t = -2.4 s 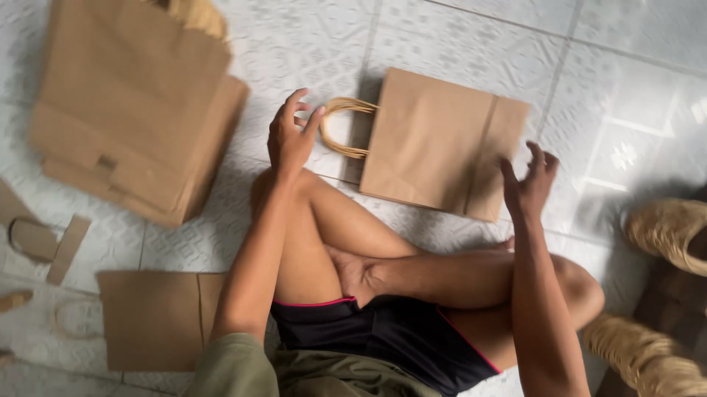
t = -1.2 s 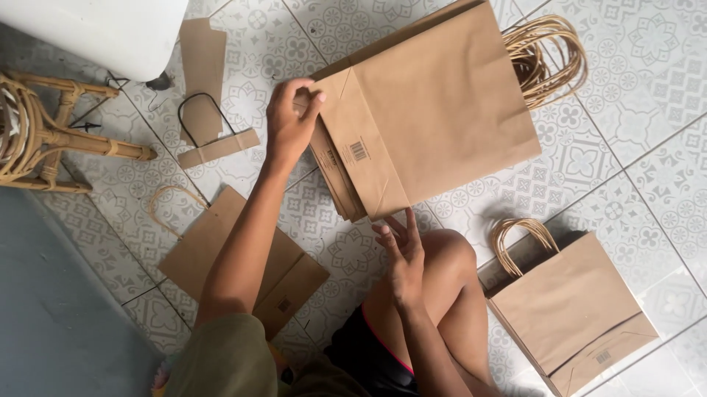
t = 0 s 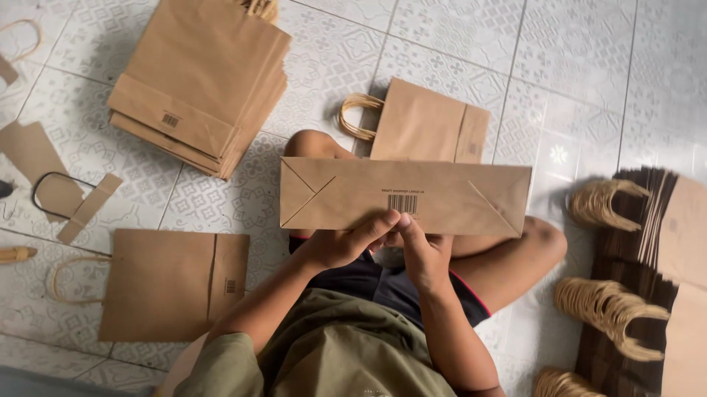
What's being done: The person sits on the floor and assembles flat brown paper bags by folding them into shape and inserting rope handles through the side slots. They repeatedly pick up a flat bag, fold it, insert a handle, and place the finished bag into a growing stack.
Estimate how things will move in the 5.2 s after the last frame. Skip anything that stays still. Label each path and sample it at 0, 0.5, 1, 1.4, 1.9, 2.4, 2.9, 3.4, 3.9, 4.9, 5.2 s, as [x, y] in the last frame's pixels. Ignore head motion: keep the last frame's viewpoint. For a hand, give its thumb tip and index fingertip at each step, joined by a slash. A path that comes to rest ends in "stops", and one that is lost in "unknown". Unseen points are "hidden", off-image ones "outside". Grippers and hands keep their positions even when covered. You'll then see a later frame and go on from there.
brown paper bag with rope handles: [404, 196] [445, 227] [429, 229] [422, 228] [445, 231] [448, 236] [438, 254] [421, 237] [420, 234] [448, 233] [448, 251]
left hand: [398, 212]/[378, 252] [367, 211]/[377, 264] [407, 253]/[399, 272] [409, 248]/[405, 277] [385, 226]/[401, 265] [389, 239]/[408, 274] [393, 262]/[394, 293] [339, 244]/[356, 234] [324, 272]/[341, 259] [388, 234]/[389, 201] [405, 225]/[401, 204]
right hand: [386, 219]/[393, 224] [483, 245]/[448, 270] [466, 257]/[432, 284] [519, 263]/[469, 275] [540, 279]/[486, 271] [481, 265]/[469, 274] [448, 281]/[426, 293] [513, 298]/[477, 306] [495, 284]/[504, 264] [494, 278]/[565, 247] [513, 272]/[536, 259]

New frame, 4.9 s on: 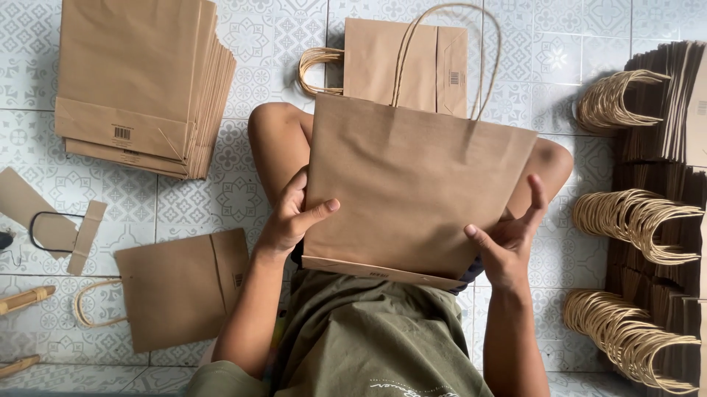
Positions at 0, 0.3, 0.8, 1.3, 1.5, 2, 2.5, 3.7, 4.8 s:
brown paper bag with rope handles: [411, 190] [415, 209] [414, 212] [405, 216] [406, 223] [405, 219] [404, 220] [419, 178] [391, 132]
left hand: [340, 206]/[335, 170] [348, 193]/[339, 171] [315, 185]/[338, 183] [337, 194]/[334, 190] [349, 202]/[352, 195] [372, 205]/[366, 211] [375, 201]/[366, 207] [315, 246]/[329, 181] [312, 141]/[317, 132]
right hand: [468, 225]/[537, 174] [491, 214]/[512, 194] [521, 220]/[527, 205] [504, 223]/[507, 219] [488, 227]/[493, 222] [468, 233]/[484, 224] [468, 227]/[475, 230] [501, 168]/[512, 157] [448, 183]/[455, 164]

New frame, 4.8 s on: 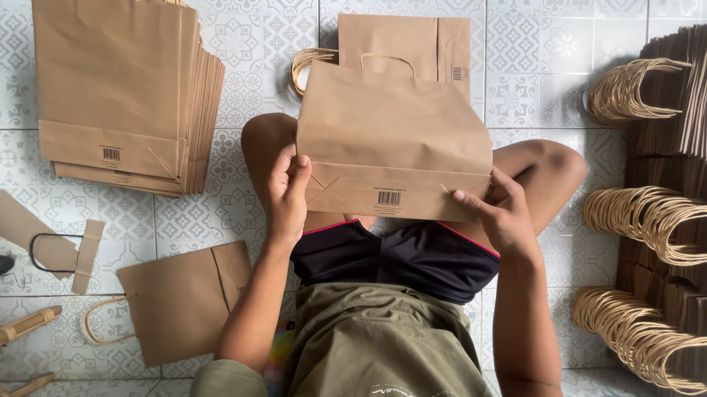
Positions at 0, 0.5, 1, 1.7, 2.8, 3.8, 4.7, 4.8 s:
brown paper bag with rope handles: [392, 143] [390, 183] [401, 164] [417, 98] [411, 66] [406, 77] [406, 85] [408, 84]
left hand: [307, 158]/[312, 148] [270, 164]/[309, 153] [245, 123]/[274, 115] [304, 76]/[300, 75] [298, 68]/[291, 77] [303, 84]/[296, 75] [301, 94]/[294, 88] [300, 93]/[293, 87]
right hand: [454, 194]/[462, 174] [487, 207]/[481, 199] [531, 142]/[514, 137] [482, 94]/[485, 86] [465, 67]/[470, 70] [447, 78]/[468, 73] [445, 77]/[457, 81] [447, 78]/[456, 84]

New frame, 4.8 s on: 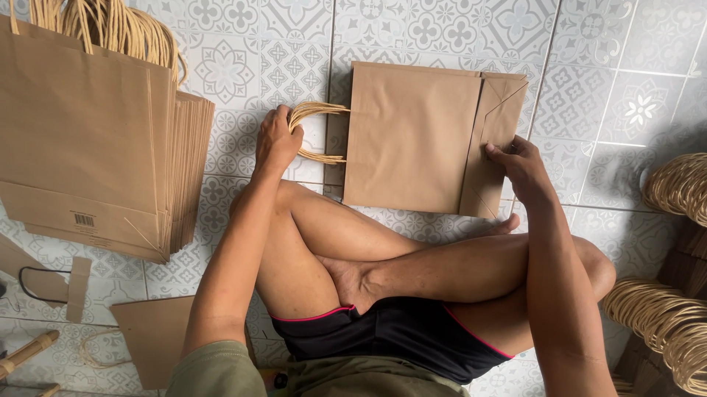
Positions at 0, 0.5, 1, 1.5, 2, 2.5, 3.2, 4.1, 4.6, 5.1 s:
brown paper bag with rope handles: [433, 139] [438, 139] [437, 140] [438, 133] [439, 138] [442, 135] [443, 134] [448, 131] [439, 125] [438, 124]
left hand: [297, 127]/[291, 117] [302, 128]/[296, 125] [300, 133]/[294, 124] [302, 119]/[283, 98] [301, 122]/[300, 103] [295, 120]/[296, 117] [298, 120]/[314, 86] [301, 119]/[301, 102] [300, 112]/[302, 95] [301, 110]/[301, 96]
right hand: [484, 145]/[495, 142] [488, 145]/[497, 139] [486, 143]/[495, 137] [497, 141]/[501, 135] [495, 144]/[501, 137] [499, 143]/[507, 137] [502, 141]/[510, 136] [505, 139]/[514, 134] [492, 132]/[519, 118] [494, 132]/[525, 112]

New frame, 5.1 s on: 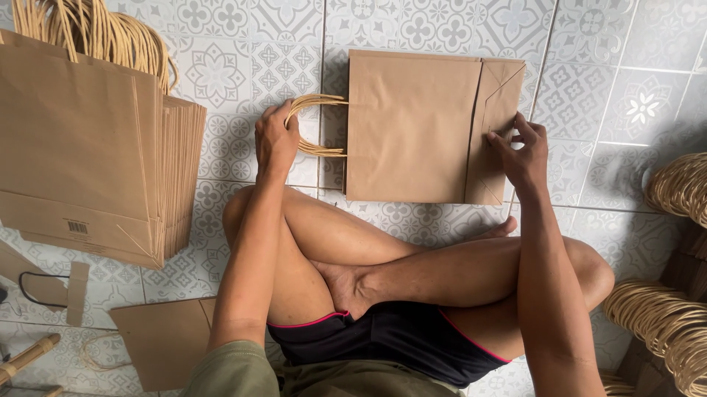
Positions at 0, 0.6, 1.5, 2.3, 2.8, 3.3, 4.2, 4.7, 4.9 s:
brown paper bag with rope handles: [432, 128] [452, 117] stops
brown paper bag with rope handles: [77, 146] [77, 146] [142, 126] [125, 170] [331, 306] [428, 359] [427, 372] [435, 379] [437, 383]
left hand: [295, 116]/[294, 101] [270, 140]/[256, 113] [30, 240]/[6, 229] [27, 327]/outside outside outside outside outside outside
right hand: [488, 135]/[518, 114] [494, 143]/[505, 124] [147, 292]/[164, 258] [198, 296]/[202, 285] outside outside outside outside outside

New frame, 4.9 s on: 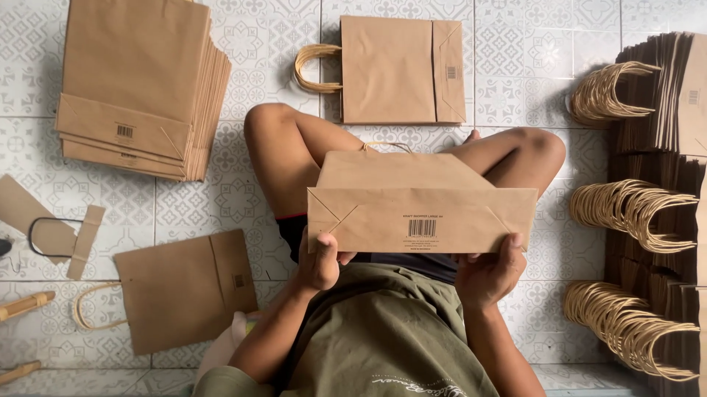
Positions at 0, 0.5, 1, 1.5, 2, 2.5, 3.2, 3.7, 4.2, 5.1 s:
brown paper bag with rope handles: [418, 204] [404, 200] [404, 203] [399, 192] [397, 191] [399, 192] [418, 202] [397, 195] [401, 189] [408, 194]
left hand: [330, 233]/[351, 241] [364, 239]/[359, 268] [368, 246]/[366, 271] [362, 227]/[360, 260] [363, 224]/[363, 256] [367, 226]/[365, 260] [396, 239]/[390, 271] [295, 214]/[341, 224] [311, 214]/[355, 240] [314, 203]/[314, 168]
right hand: [527, 241]/[482, 249] [466, 234]/[452, 250] [427, 235]/[417, 244] [494, 220]/[456, 240] [507, 222]/[459, 241] [495, 225]/[456, 250] [403, 242]/[390, 262] [437, 225]/[415, 256] [500, 221]/[461, 246] [482, 224]/[489, 211]

